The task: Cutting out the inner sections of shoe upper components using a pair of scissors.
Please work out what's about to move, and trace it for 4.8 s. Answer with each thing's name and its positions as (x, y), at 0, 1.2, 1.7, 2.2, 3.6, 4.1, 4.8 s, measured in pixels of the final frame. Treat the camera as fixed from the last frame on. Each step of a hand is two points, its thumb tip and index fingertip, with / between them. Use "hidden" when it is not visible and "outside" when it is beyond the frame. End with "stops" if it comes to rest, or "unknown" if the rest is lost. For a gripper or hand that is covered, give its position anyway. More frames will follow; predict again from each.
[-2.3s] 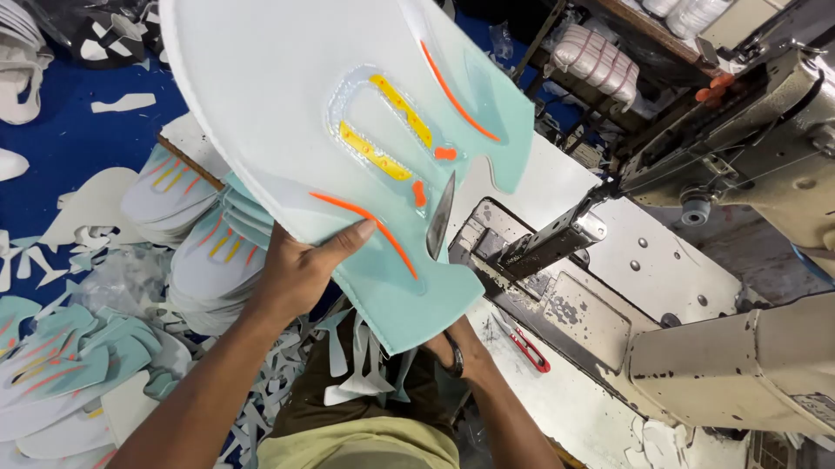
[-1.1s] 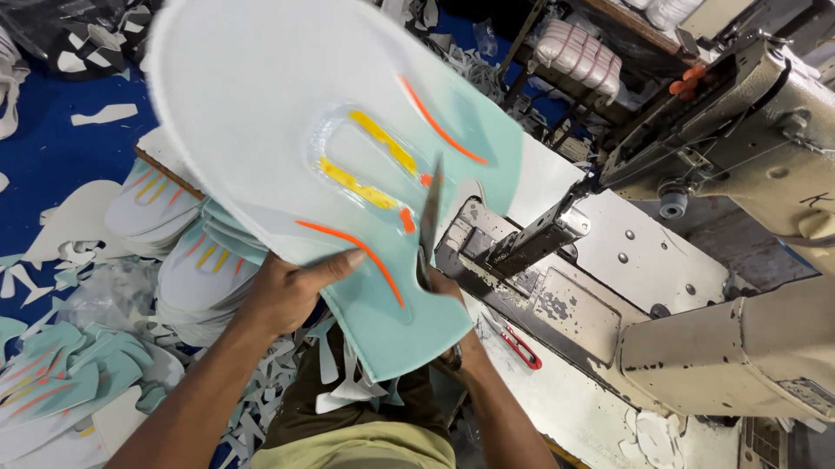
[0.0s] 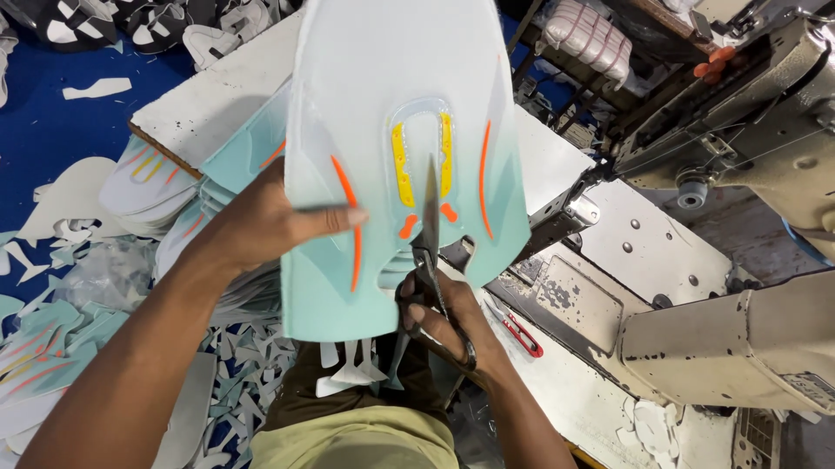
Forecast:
large black-handled scissors: (428, 254) (422, 262) (414, 262) (416, 234) (405, 204) (406, 198) (398, 225)
mint and white shoe upper: (404, 163) (400, 190) (391, 203) (381, 227) (408, 244) (419, 231) (407, 217)
left hand: (357, 220)/(353, 166) (360, 221)/(361, 186) (363, 210)/(361, 181) (371, 227)/(376, 199) (346, 238)/(338, 197) (360, 249)/(347, 219) (348, 260)/(343, 212)
right hand: (408, 310)/(405, 298) (404, 305)/(403, 304) (400, 310)/(400, 305) (400, 309)/(390, 290) (394, 297)/(394, 280) (385, 310)/(380, 317) (399, 326)/(399, 294)

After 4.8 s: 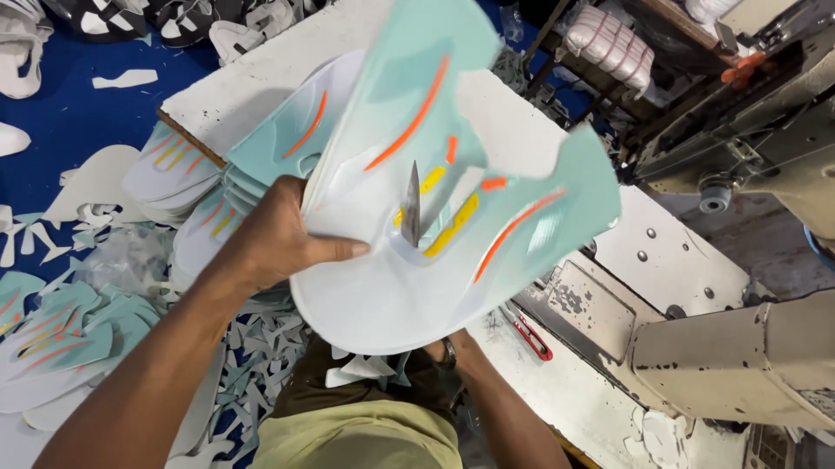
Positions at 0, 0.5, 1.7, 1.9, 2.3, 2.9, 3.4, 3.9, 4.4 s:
large black-handled scissors: (412, 224) (421, 200) (415, 203) (417, 205) (417, 204) (431, 218) (433, 213) (447, 223) (445, 223)
mint and white shoe upper: (424, 215) (417, 187) (396, 199) (401, 200) (404, 213) (409, 241) (392, 242) stops
left hand: (364, 254)/(361, 206) (382, 228)/(377, 203) (374, 222)/(363, 181) (377, 226)/(363, 176) (382, 240)/(369, 188) (371, 256)/(375, 196) (349, 223)/(360, 182) (363, 228)/(372, 178) (362, 228)/(372, 173)
right hand: (408, 324)/(410, 292) (416, 313)/(412, 302) (426, 310)/(430, 280) (435, 310)/(438, 281) (444, 307)/(446, 279) (437, 302)/(440, 272) (454, 302)/(453, 273) (461, 297)/(453, 277) (464, 294)/(449, 282)

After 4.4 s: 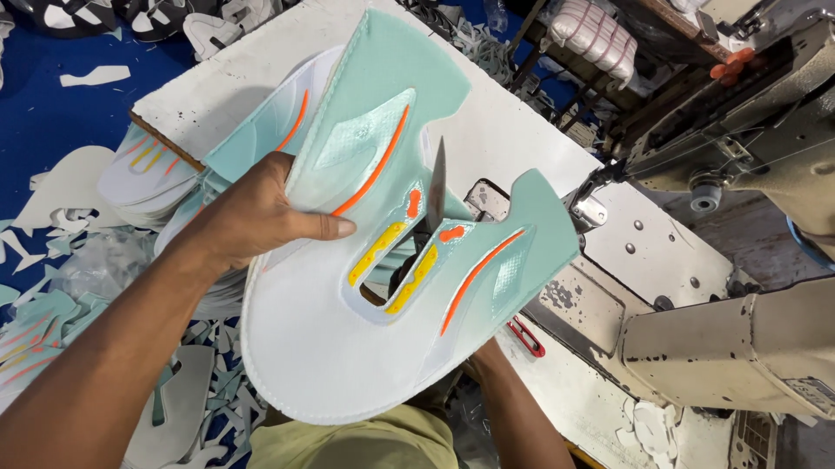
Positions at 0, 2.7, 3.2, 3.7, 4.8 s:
large black-handled scissors: (432, 221) (419, 293) (417, 287) (417, 285) (409, 235)
mint and white shoe upper: (382, 248) (36, 303) stops
mint and white shoe upper: (277, 124) (277, 124) (277, 124) (277, 124) (359, 122)
right hand: (454, 292)/(438, 281) (413, 337)/(411, 335) (408, 333)/(406, 329) (407, 330)/(404, 328) (402, 297)/(396, 273)

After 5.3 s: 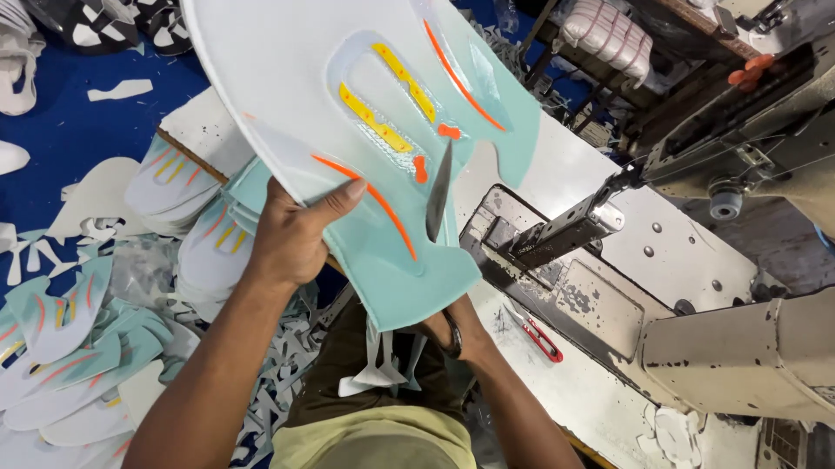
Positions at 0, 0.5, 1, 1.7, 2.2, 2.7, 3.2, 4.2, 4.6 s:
large black-handled scissors: (436, 221) (442, 216) (442, 213) (440, 236) (435, 249) (437, 245) (440, 236) (438, 201) (430, 194)
mint and white shoe upper: (372, 111) (358, 122) (371, 122) (405, 136) (414, 154) (416, 167) (415, 175) (405, 211) (407, 215)
left hand: (358, 191)/(352, 158) (361, 206)/(361, 184) (365, 209)/(359, 180) (357, 188)/(366, 148) (375, 162)/(372, 123) (379, 175)/(378, 136) (381, 188)/(376, 138) (391, 194)/(398, 150) (382, 184)/(383, 144)
right hand: (411, 310)/(413, 283) (416, 302)/(416, 285) (440, 281)/(432, 267) (426, 290)/(426, 283) (421, 303)/(417, 299) (424, 297)/(421, 297) (417, 284)/(412, 277) (411, 293)/(412, 255) (425, 274)/(415, 248)

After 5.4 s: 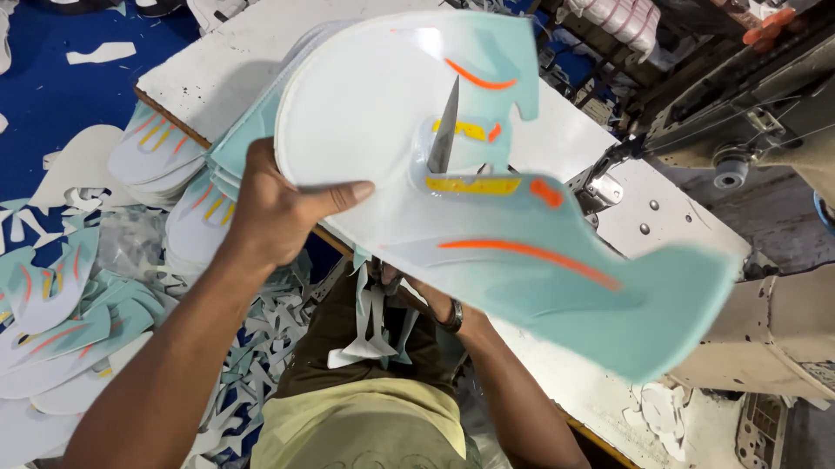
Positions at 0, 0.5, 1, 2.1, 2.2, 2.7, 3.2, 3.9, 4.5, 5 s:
large black-handled scissors: (441, 150) (428, 154) (423, 198) (441, 181) (438, 177) (433, 165) (438, 156) (437, 172) (440, 168) (430, 156)
mint and white shoe upper: (437, 176) (429, 173) (434, 194) (420, 175) (418, 173) (414, 165) (414, 181) (418, 205) (390, 214) (378, 208)
left hand: (365, 187)/(357, 155) (364, 207)/(356, 167) (367, 221)/(372, 172) (382, 187)/(367, 149) (384, 185)/(369, 147) (386, 187)/(372, 140) (390, 207)/(369, 147) (378, 221)/(375, 154) (342, 215)/(357, 132) (325, 212)/(334, 125)
right hand: (392, 248)/(387, 263) (414, 265)/(402, 266) (419, 297)/(416, 273) (412, 297)/(410, 263) (415, 294)/(413, 262) (432, 274)/(429, 249) (451, 270)/(447, 249) (471, 268)/(465, 248) (473, 257)/(464, 239) (430, 292)/(446, 246)

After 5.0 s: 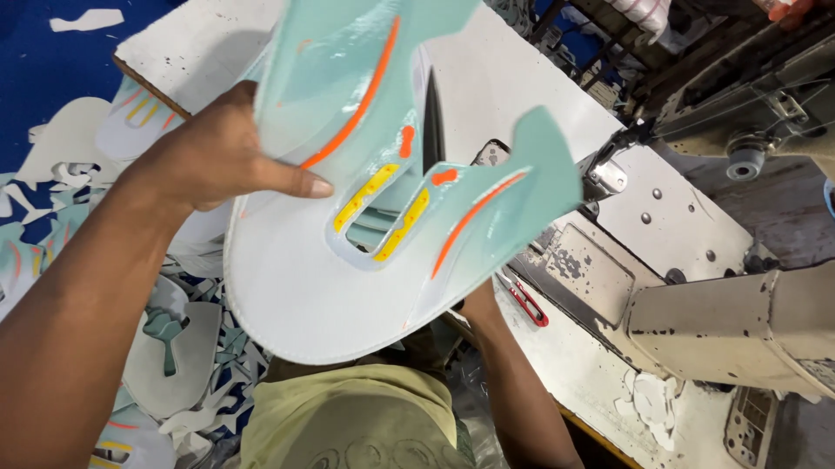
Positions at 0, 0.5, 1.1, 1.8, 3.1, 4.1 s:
large black-handled scissors: (433, 143) (435, 207) (410, 231) (429, 230) (437, 190) (439, 220)
mint and white shoe upper: (378, 195) (41, 292) stops
mint and white shoe upper: (248, 121) (248, 121) (356, 98) (373, 107) (343, 97) (395, 124)
left hand: (323, 197)/(334, 106) (71, 182)/(51, 141) (329, 114)/(282, 73) (317, 171)/(320, 124) (339, 194)/(342, 167) (343, 170)/(355, 123)
right hand: (428, 282)/(446, 236) (419, 246)/(421, 247) (399, 255)/(399, 259) (407, 279)/(406, 260) (419, 281)/(419, 264) (421, 278)/(420, 268)

